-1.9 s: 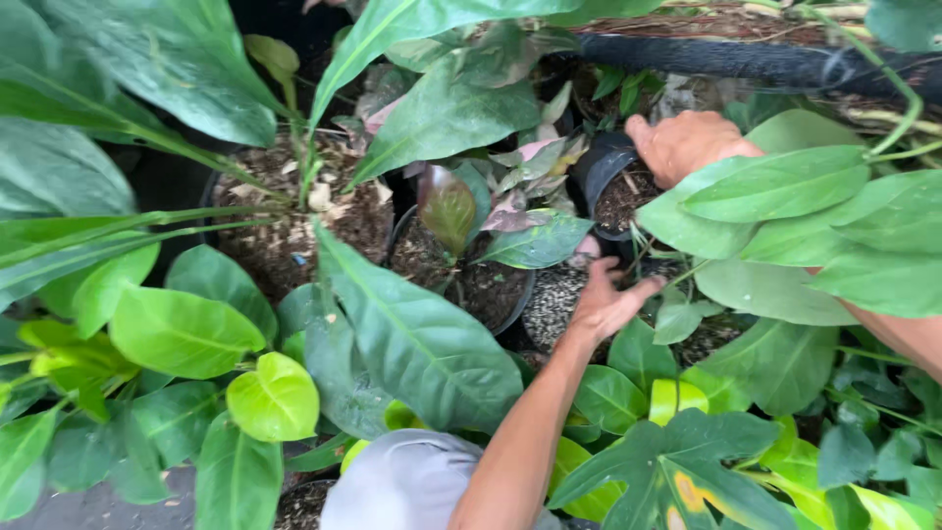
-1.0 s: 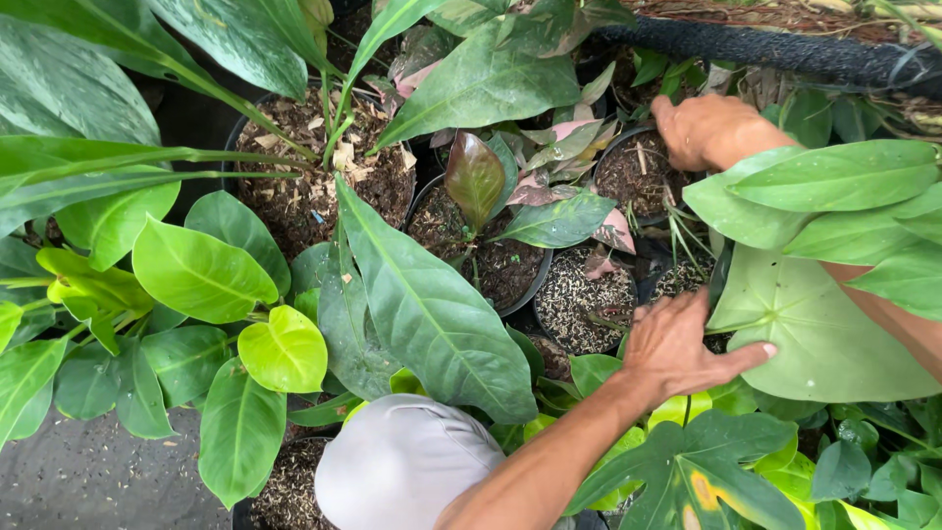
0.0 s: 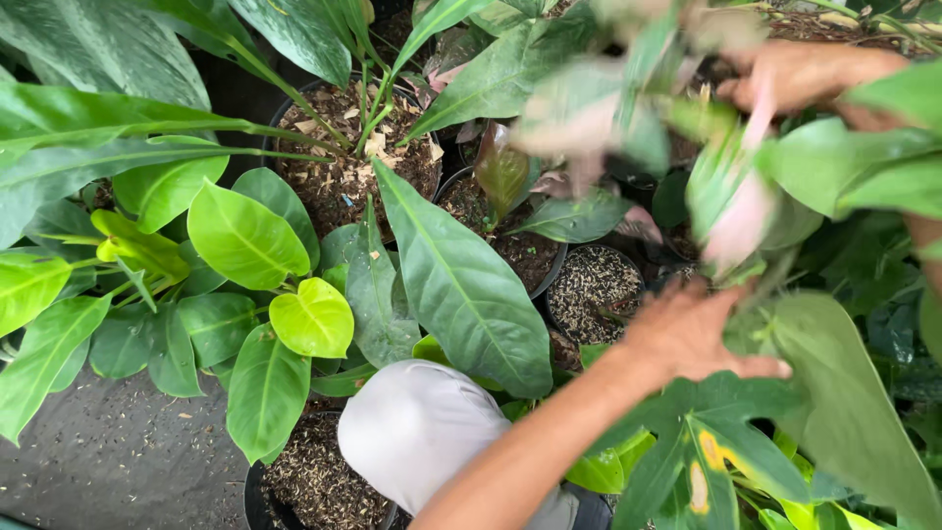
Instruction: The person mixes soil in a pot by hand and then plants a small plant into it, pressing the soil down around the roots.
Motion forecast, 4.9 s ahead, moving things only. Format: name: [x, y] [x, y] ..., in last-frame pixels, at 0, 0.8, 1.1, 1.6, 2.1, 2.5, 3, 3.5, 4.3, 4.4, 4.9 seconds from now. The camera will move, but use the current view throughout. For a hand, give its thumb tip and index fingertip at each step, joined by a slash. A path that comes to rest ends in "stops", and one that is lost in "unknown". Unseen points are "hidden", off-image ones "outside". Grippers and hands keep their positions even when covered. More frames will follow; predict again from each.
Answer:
small black pot with pink and green plant: [689, 91] [136, 390] outside outside outside outside outside outside outside outside outside
left hand: [782, 378]/[760, 267] outside/[57, 472] outside outside outside outside outside outside outside outside outside
right hand: [714, 97]/[705, 99] [201, 314]/[168, 291] outside outside outside outside outside outside outside outside outside

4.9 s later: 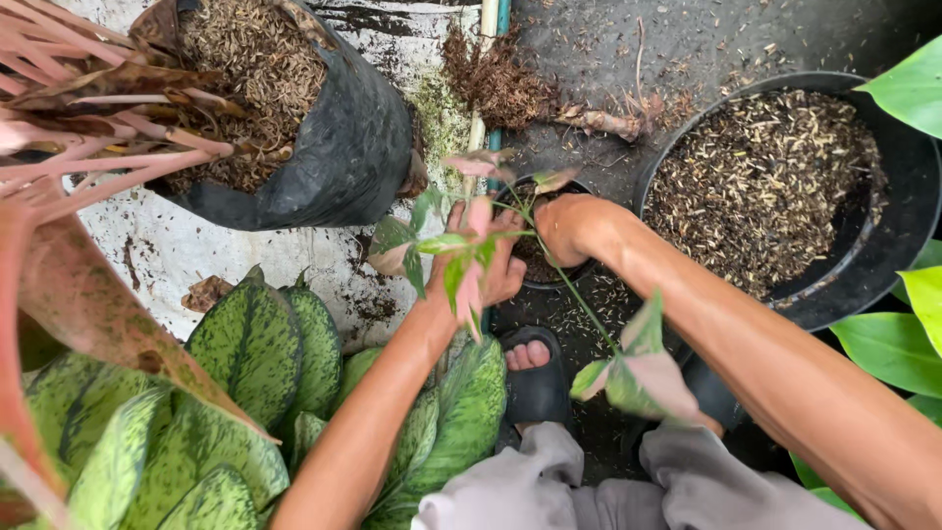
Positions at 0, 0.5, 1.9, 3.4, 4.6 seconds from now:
small black pot with pink and green plant: [542, 231] [542, 232] [550, 240] [572, 254] [570, 258]
left hand: [517, 275]/[517, 224] [517, 268]/[518, 234] [551, 315]/[553, 285] [576, 264]/[525, 219] [569, 281]/[556, 268]
right hand: [562, 255]/[561, 249] [562, 255]/[559, 231] [586, 305]/[570, 268] [720, 304]/[702, 213] [749, 263]/[753, 176]

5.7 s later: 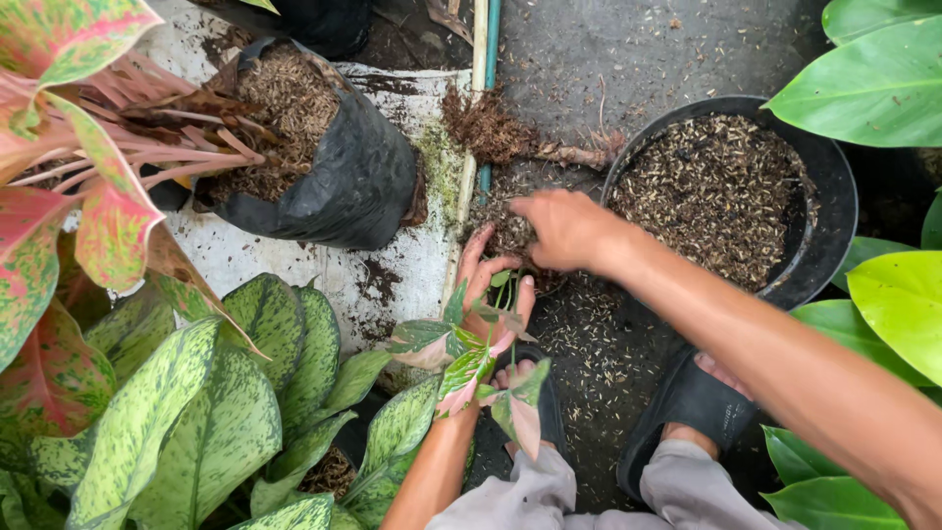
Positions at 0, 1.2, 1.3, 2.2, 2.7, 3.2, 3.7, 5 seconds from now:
small black pot with pink and green plant: [515, 243] [519, 236] [513, 231] [520, 226] [531, 229] [536, 232] [539, 242] [532, 249]
left hand: [525, 279]/[515, 263] [496, 272]/[470, 231] [503, 279]/[469, 226] [505, 275]/[482, 230] [482, 255]/[475, 238] [512, 276]/[494, 246] [504, 269]/[494, 230] [514, 304]/[489, 270]
right hand: [533, 254]/[520, 205] [539, 276]/[536, 212] [540, 272]/[536, 213] [533, 277]/[538, 221] [583, 249]/[589, 222] [578, 241]/[581, 209] [551, 308]/[560, 269] [587, 347]/[578, 314]

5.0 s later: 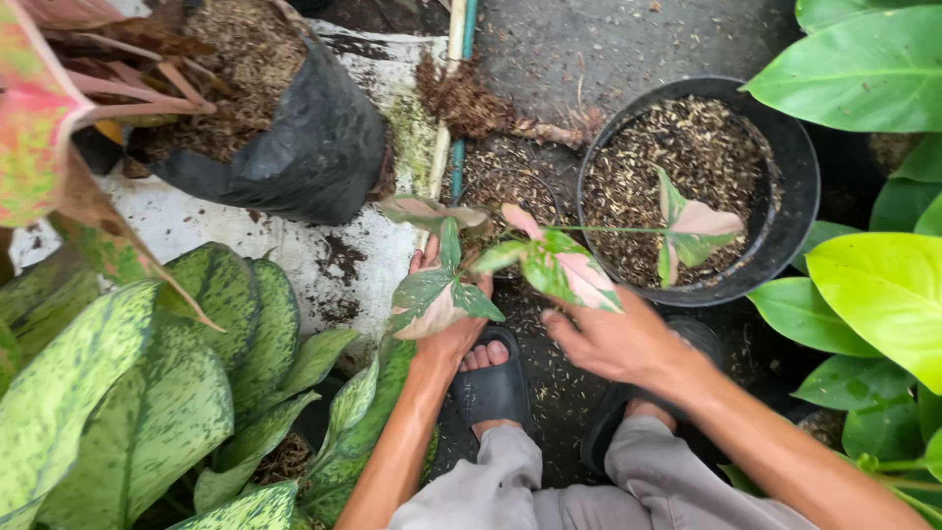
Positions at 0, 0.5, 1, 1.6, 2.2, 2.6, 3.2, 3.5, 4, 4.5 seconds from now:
small black pot with pink and green plant: [506, 218] [515, 206] [501, 219] [509, 228] [506, 233] [500, 232] [508, 228] [514, 228] [520, 232] [520, 235]
left hand: [486, 273]/[462, 238] [537, 295]/[528, 261] [537, 260]/[515, 184] [487, 191]/[497, 141] [490, 296]/[482, 297] [509, 276]/[472, 248] [449, 239]/[436, 218] [446, 237]/[436, 211] [445, 236]/[448, 211] [486, 250]/[464, 218]
right hand: [557, 315]/[549, 283] [620, 242]/[607, 182] [646, 227]/[623, 184] [514, 246]/[531, 201] [508, 321]/[506, 262] [524, 283]/[525, 241] [564, 237]/[549, 223] [572, 227]/[560, 214] [568, 226]/[567, 201] [564, 232]/[534, 222]

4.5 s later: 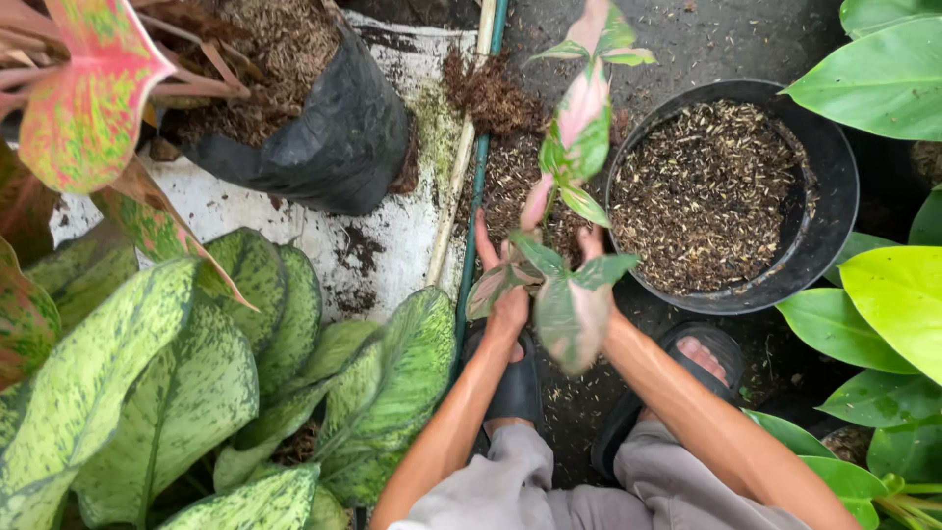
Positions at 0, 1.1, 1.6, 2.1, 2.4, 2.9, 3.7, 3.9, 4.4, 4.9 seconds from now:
left hand: [501, 241]/[480, 208] [578, 256]/[551, 175] [541, 202]/[552, 175] [548, 211]/[547, 169] [554, 210]/[554, 144] [519, 254]/[490, 186] [498, 294]/[499, 248] [499, 282]/[498, 239] [497, 248]/[488, 205] [495, 241]/[492, 209]
right hand: [583, 228]/[552, 216] [662, 251]/[672, 180] [693, 238]/[675, 198] [713, 231]/[699, 194] [594, 287]/[567, 252] [550, 314]/[534, 262] [558, 304]/[543, 263] [544, 292]/[537, 252] [537, 280]/[537, 222] [534, 274]/[548, 204]

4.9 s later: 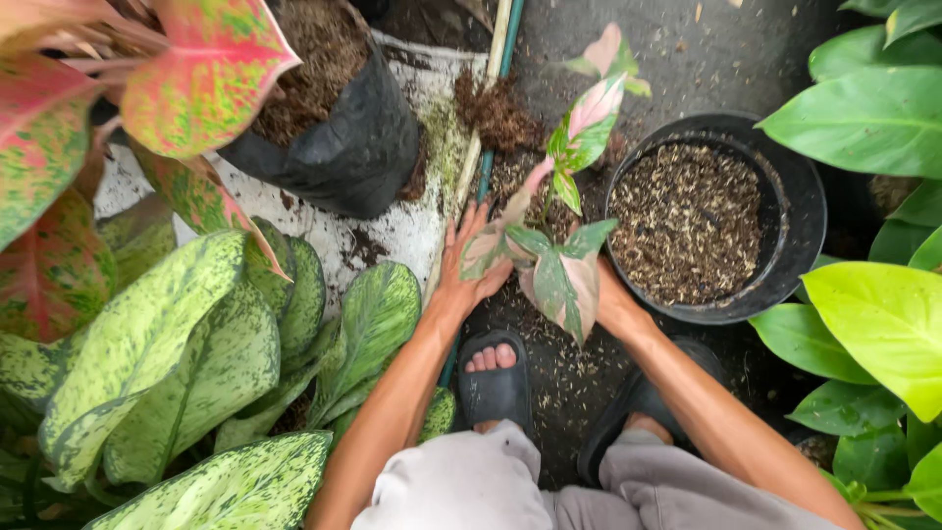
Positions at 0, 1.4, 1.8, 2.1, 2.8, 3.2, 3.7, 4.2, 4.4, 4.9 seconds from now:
small black pot with pink and green plant: [542, 236] [538, 232] [538, 230] [536, 236] [547, 236] [554, 237] [548, 234] [538, 219] [541, 215] [554, 196]
left hand: [505, 252]/[503, 222] [504, 260]/[520, 233] [509, 244]/[493, 217] [459, 243]/[448, 225] [522, 215]/[527, 191] [518, 218]/[520, 189] [506, 236]/[479, 200] [515, 244]/[521, 192] [520, 235]/[525, 185] [517, 221]/[504, 177]
right hand: [542, 282]/[557, 218] [580, 251]/[551, 256] [596, 249]/[569, 232] [579, 265]/[582, 245] [585, 264]/[574, 256] [580, 262]/[570, 249] [586, 263]/[577, 246] [678, 205]/[680, 168] [650, 205]/[649, 155] [574, 191]/[552, 161]

